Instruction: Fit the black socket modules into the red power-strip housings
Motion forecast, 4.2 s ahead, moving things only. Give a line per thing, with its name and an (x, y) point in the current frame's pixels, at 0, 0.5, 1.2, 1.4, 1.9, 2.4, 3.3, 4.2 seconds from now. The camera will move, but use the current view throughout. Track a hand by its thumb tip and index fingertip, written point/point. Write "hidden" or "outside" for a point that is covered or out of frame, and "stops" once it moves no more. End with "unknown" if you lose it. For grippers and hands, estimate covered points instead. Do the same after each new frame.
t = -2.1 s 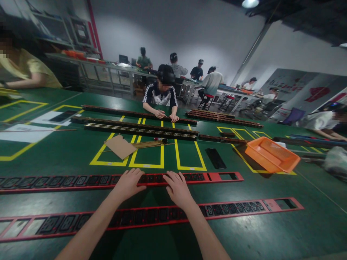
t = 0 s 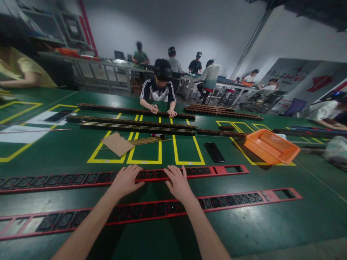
right hand: (169, 180)/(164, 170) (168, 180)/(162, 171) (168, 180)/(162, 171) (168, 180)/(162, 171) (168, 181)/(163, 171) (164, 183)/(162, 170) (158, 187)/(155, 174) (160, 183)/(157, 177)

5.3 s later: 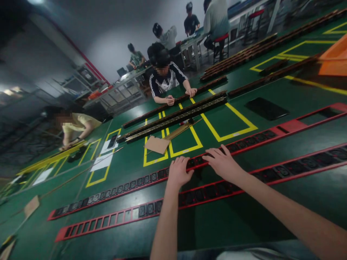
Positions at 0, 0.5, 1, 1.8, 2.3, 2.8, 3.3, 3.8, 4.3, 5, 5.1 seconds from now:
red power-strip housing filled with black sockets: (162, 174) (165, 174) (170, 173) (172, 173) (173, 173) (174, 172) (176, 173) stops
right hand: (211, 161)/(203, 158) (210, 161)/(203, 159) (209, 169)/(198, 160) (208, 170)/(198, 161) (209, 170)/(198, 161) (209, 170)/(198, 161) (206, 169)/(201, 157) (211, 165)/(202, 155) (210, 167)/(200, 158) (208, 170)/(197, 163) (208, 171)/(197, 162)

